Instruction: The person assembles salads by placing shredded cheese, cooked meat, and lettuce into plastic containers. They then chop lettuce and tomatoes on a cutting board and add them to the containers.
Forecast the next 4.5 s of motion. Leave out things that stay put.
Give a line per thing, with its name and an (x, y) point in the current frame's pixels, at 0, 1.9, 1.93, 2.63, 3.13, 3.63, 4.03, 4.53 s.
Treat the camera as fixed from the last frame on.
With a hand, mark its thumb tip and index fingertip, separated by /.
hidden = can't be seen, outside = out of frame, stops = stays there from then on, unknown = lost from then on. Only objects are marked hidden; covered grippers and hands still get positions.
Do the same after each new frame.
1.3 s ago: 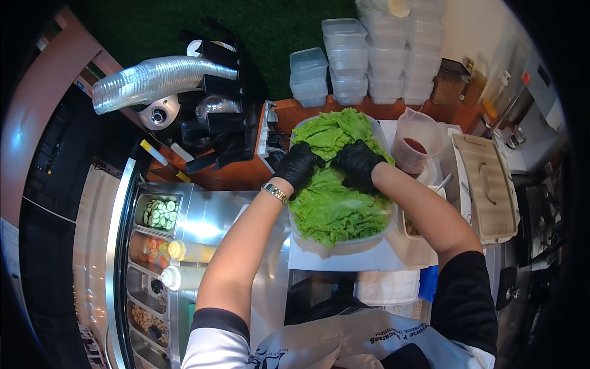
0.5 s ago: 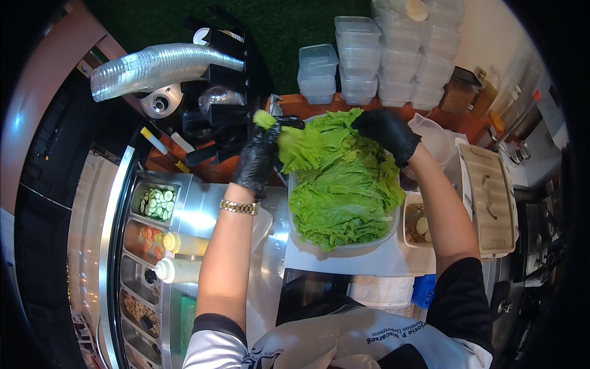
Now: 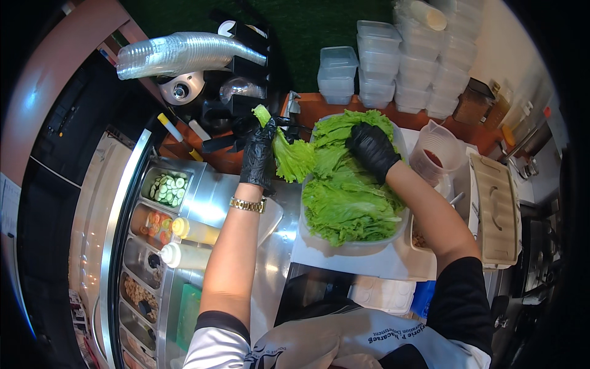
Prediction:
bunch of lettuce leaves: (289, 153) (327, 151) (327, 151) (325, 139) (311, 127) (311, 100) (326, 138) (346, 129)
left hand: (275, 124)/(276, 118) (321, 157)/(325, 143) (320, 155)/(323, 141) (322, 143)/(322, 133) (314, 134)/(315, 125) (315, 108)/(319, 95) (376, 165)/(370, 113) (357, 136)/(355, 123)
right hand: (354, 145)/(351, 139) (352, 149)/(349, 145) (352, 154)/(347, 146) (358, 159)/(356, 148) (367, 163)/(368, 148) (381, 134)/(374, 122) (371, 129)/(364, 129) (376, 118)/(368, 126)

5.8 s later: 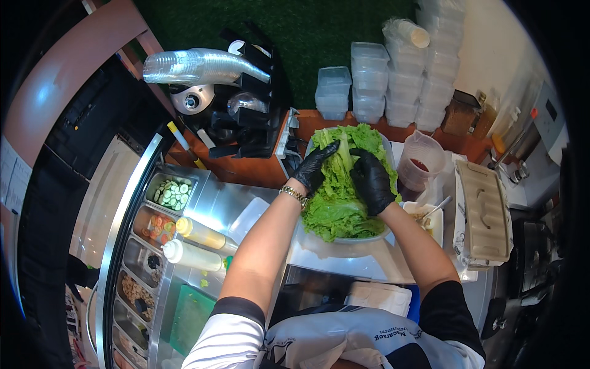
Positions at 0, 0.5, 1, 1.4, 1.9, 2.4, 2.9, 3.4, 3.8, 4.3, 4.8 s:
bunch of lettuce leaves: (337, 164) (338, 159) (339, 161) (343, 165) (343, 169) (323, 109) (255, 161) (192, 326) (196, 320) stops
green-handled knife: (228, 263) (228, 263) (228, 263) (228, 263) (228, 263) (228, 263) (228, 263) (228, 263) (213, 322) (169, 345) (163, 345)
left hand: (335, 146)/(341, 144) (338, 142)/(344, 139) (328, 142)/(336, 139) (343, 160)/(345, 150) (360, 167)/(356, 153) (315, 98)/(320, 92) (245, 165)/(238, 155) (198, 318)/(182, 315) (206, 324)/(176, 314) (209, 326)/(191, 327) (208, 325)/(191, 327)
right hand: (353, 171)/(352, 157) (337, 170)/(340, 156) (349, 155)/(351, 145) (352, 154)/(351, 143) (352, 163)/(352, 155) (431, 169)/(423, 163) (364, 208)/(355, 201) (238, 277)/(234, 278) (261, 302)/(250, 294) (220, 314)/(215, 305) (208, 315)/(202, 303)

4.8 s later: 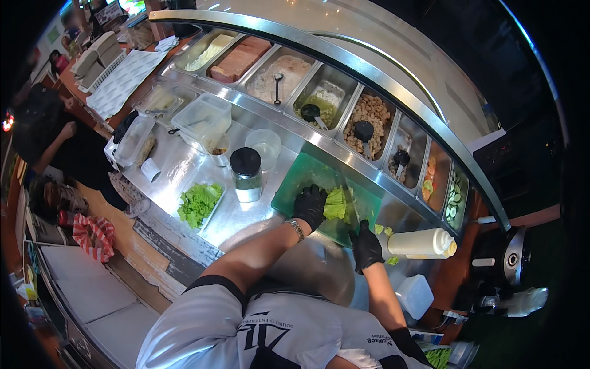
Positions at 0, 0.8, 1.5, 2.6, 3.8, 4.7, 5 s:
bunch of lettuce leaves: (332, 203) (331, 204) (326, 201) (323, 197) (329, 200) (195, 202) (189, 206)
green-handled knife: (351, 207) (341, 202) (335, 188) (335, 253) hidden (333, 265) (333, 265)
left hand: (324, 217)/(323, 193) (321, 220)/(316, 185) (317, 206)/(309, 188) (287, 199)/(288, 190) (319, 210)/(317, 191) (195, 227)/(181, 195) (183, 225)/(177, 203)
right hand: (347, 234)/(359, 225) (340, 234)/(350, 229) (336, 220)/(346, 213) (345, 269)/(351, 260) (343, 193)/(333, 191) (211, 191)/(199, 178) (207, 202)/(186, 184)

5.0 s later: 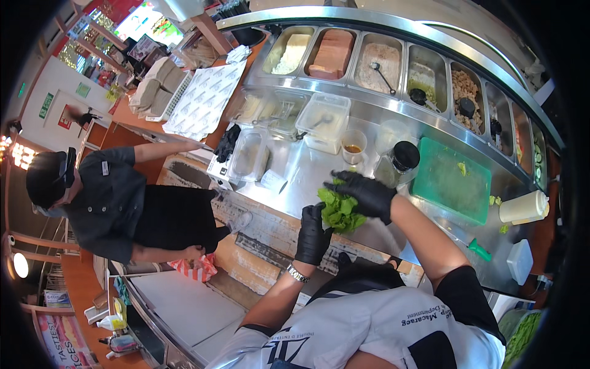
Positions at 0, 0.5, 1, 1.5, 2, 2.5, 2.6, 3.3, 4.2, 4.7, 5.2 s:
bunch of lettuce leaves: (341, 207) (350, 196) (346, 197) (353, 201) stops
left hand: (331, 227)/(325, 206) (334, 222)/(338, 220) (352, 222)/(350, 213) (339, 218)/(343, 217) (321, 218)/(321, 210) (330, 216)/(338, 213) (326, 200)/(332, 198) (503, 205)/(510, 196) (498, 209)/(502, 201) (494, 217)/(497, 208) (492, 217)/(496, 208)
right hand: (355, 199)/(331, 185) (342, 209)/(335, 207) (356, 192)/(349, 185) (455, 172)/(456, 171) (437, 187)/(434, 182) (379, 216)/(371, 202) (471, 238)/(467, 218) (531, 150)/(533, 137) (518, 149)/(513, 140) stops

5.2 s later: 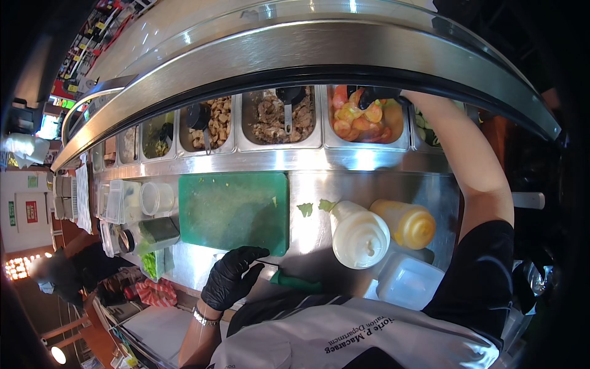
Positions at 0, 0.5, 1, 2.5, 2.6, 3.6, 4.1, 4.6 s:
green-handled knife: (274, 275) (274, 275) (274, 275) (274, 275) (274, 275) (274, 275) (273, 283) (277, 255)
tomato slices: hidden (351, 107) (328, 107) (239, 267) (240, 265) (201, 273) hidden hidden
cucumber slices: hidden hidden hidden hidden hidden (211, 262) (179, 243) (186, 230)
left hand: (259, 267)/(265, 253) (263, 267)/(267, 253) (243, 124)/(289, 116) (230, 246)/(247, 249) (230, 245)/(247, 248) (198, 261)/(206, 250) (169, 245)/(177, 216) (171, 209)/(187, 208)
right hand: (370, 98)/(362, 90) (347, 96)/(343, 99) (334, 106)/(326, 90) (421, 77)/(424, 73) (423, 75)/(426, 71) (290, 283)/(296, 260) (286, 305)/(289, 299) (282, 287)/(289, 277)

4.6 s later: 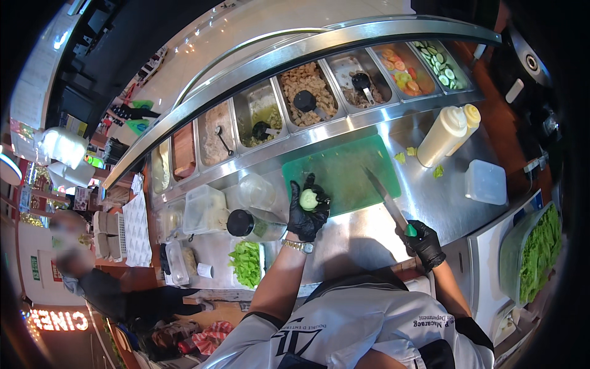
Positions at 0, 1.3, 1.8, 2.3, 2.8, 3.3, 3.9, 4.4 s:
green-handled knife: (391, 205) (401, 180) (353, 197) (355, 201) (347, 197) (411, 192) (360, 205) (359, 205)
left hand: (291, 182)/(311, 173) (343, 202)/(329, 182) (343, 203)/(326, 178) (334, 199)/(340, 182) (334, 196)/(339, 183) (326, 192)/(339, 183) (333, 190)/(346, 161) (341, 192)/(344, 186)
right hand: (402, 234)/(404, 225) (419, 216)/(415, 191) (375, 229)/(373, 212) (370, 220)/(372, 208) (364, 209)/(362, 201) (429, 226)/(436, 217) (374, 224)/(376, 210) (377, 225)/(380, 212)

